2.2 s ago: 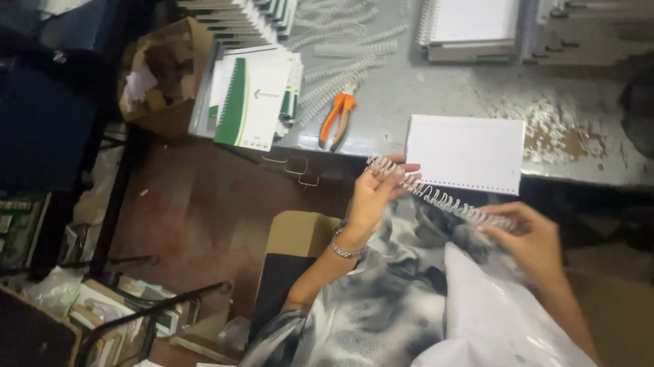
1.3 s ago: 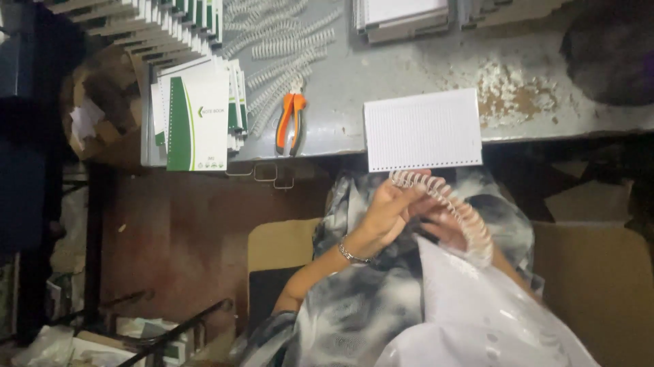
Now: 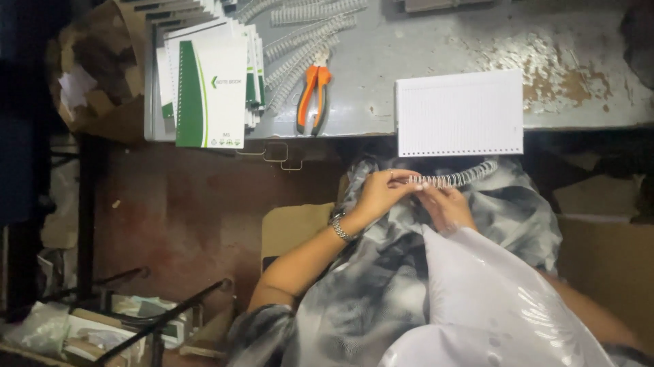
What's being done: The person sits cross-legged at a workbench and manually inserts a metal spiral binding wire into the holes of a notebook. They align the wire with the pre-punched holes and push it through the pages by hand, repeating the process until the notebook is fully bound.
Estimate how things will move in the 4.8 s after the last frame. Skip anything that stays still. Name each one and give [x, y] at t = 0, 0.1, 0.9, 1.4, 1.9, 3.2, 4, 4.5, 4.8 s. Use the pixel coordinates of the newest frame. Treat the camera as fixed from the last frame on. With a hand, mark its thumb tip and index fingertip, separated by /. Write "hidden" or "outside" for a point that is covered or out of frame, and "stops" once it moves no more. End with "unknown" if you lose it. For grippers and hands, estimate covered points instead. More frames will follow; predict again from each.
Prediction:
white spiral binding wire: [452, 180] [445, 181] [442, 161] stops
left hand: [422, 187]/[419, 173] [417, 186]/[414, 173] [403, 143]/[395, 143] stops
right hand: [418, 184]/[423, 178] [419, 184]/[424, 177] [413, 165]/[423, 160] [413, 166]/[427, 161] [409, 163]/[424, 158] [410, 162]/[419, 165] [404, 157]/[413, 159] [398, 157]/[406, 159] [397, 156]/[405, 156]

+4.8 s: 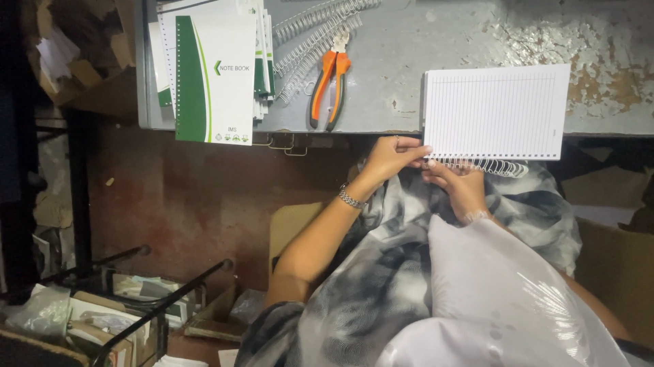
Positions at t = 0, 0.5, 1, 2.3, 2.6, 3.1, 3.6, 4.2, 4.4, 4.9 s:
white spiral binding wire: [475, 165] [478, 165] [476, 166] [477, 166] [477, 166] [478, 167] [481, 166] [479, 167] [496, 167] [495, 165]
left hand: [431, 150]/[417, 143] [431, 152]/[418, 145] [431, 154]/[419, 144] [432, 156]/[421, 144] [435, 155]/[419, 144] [459, 152]/[442, 150] [467, 157]/[445, 151] [463, 154]/[441, 148] [465, 155]/[442, 149] [468, 153]/[447, 149]
right hand: [423, 160]/[431, 160] [426, 159]/[430, 161] [422, 161]/[430, 163] [441, 160]/[440, 166] [440, 156]/[439, 169] [458, 165]/[460, 168] [460, 161]/[460, 166] [464, 167]/[469, 166] [463, 167]/[469, 166] [470, 161]/[471, 169]

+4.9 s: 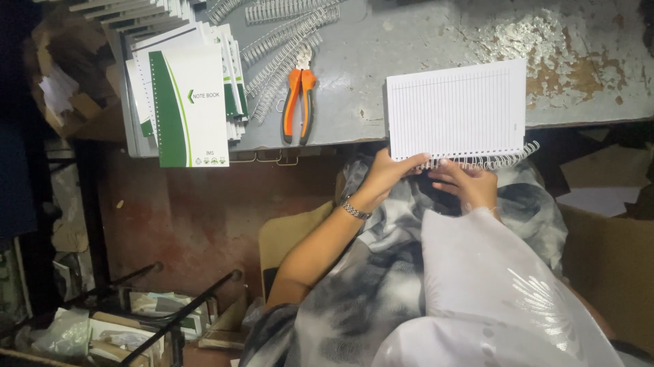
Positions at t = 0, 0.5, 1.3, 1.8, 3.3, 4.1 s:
white spiral binding wire: [466, 162] [466, 161] [463, 157] [463, 157] [453, 159] [457, 158]
left hand: [432, 155]/[416, 151] [431, 155]/[415, 150] [444, 156]/[439, 162] [448, 158]/[438, 157] [443, 158]/[431, 150] [447, 161]/[430, 148]
right hand: [440, 160]/[445, 167] [438, 156]/[447, 166] [452, 158]/[462, 158] [473, 163]/[476, 163] [454, 163]/[454, 148] [457, 165]/[451, 157]

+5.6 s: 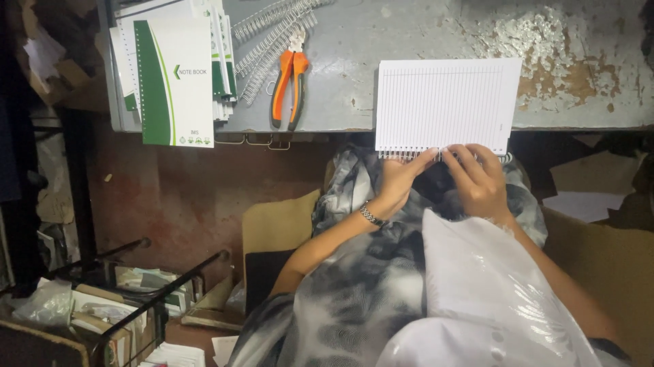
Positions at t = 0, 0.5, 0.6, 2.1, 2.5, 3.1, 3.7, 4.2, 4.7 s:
left hand: [435, 155]/[421, 144] [436, 153]/[421, 145] [436, 152]/[421, 145] [446, 157]/[431, 148] [447, 156]/[433, 147] [462, 153]/[446, 142] [459, 154]/[445, 142] stops
right hand: [447, 162]/[444, 153] [453, 166]/[447, 154] [456, 161]/[453, 152] [462, 156]/[466, 153] [463, 156]/[464, 152] [473, 157]/[472, 148] [468, 156]/[468, 152] [467, 159]/[471, 150] [476, 163]/[491, 149]

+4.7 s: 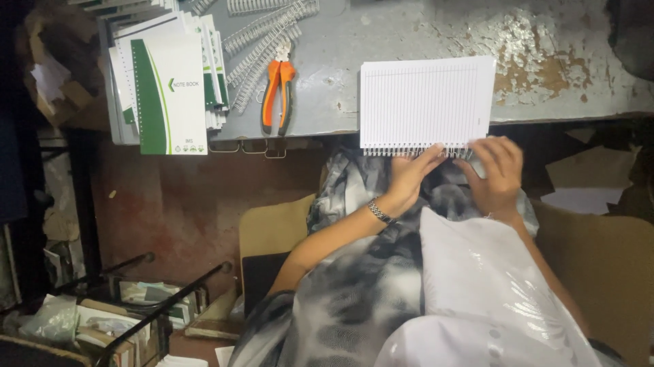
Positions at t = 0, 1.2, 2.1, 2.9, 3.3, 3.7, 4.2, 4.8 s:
left hand: [440, 151]/[428, 142] [442, 151]/[432, 145] [443, 153]/[430, 143] [453, 150]/[451, 149] [453, 149]/[452, 149] [452, 150]/[450, 154] [452, 150]/[452, 148] [455, 154]/[442, 146]
right hand: [459, 159]/[471, 144] [463, 148]/[464, 150] [462, 149]/[460, 148] [473, 153]/[478, 149] [471, 156]/[477, 151] [471, 153]/[472, 145] [477, 147]/[469, 141] [470, 157]/[463, 151]

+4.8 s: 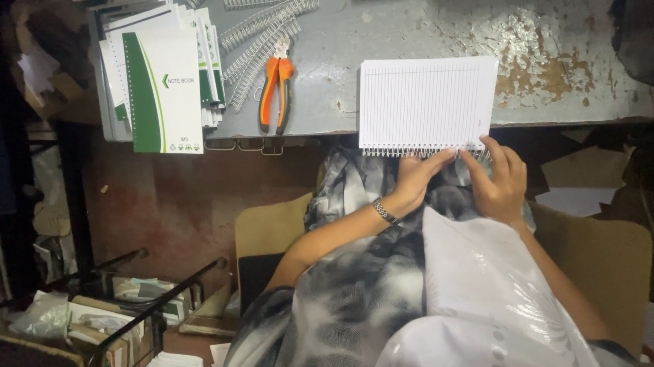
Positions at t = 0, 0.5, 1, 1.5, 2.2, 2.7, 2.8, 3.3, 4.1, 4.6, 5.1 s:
left hand: [454, 156]/[441, 147] [454, 155]/[441, 148] [452, 154]/[442, 151] [451, 154]/[444, 151] [457, 160]/[455, 156] [459, 159]/[450, 161] [455, 155]/[455, 158] [454, 142]/[450, 149] [447, 152]/[440, 159] [447, 156]/[439, 159] [461, 154]/[450, 154]
right hand: [469, 160]/[462, 154] [465, 154]/[460, 153] [471, 152]/[470, 148] [471, 156]/[470, 148] [475, 72]/[475, 52] [574, 60]/[579, 47] [560, 58]/[568, 52] [481, 166]/[495, 151] [466, 151]/[473, 149] stops

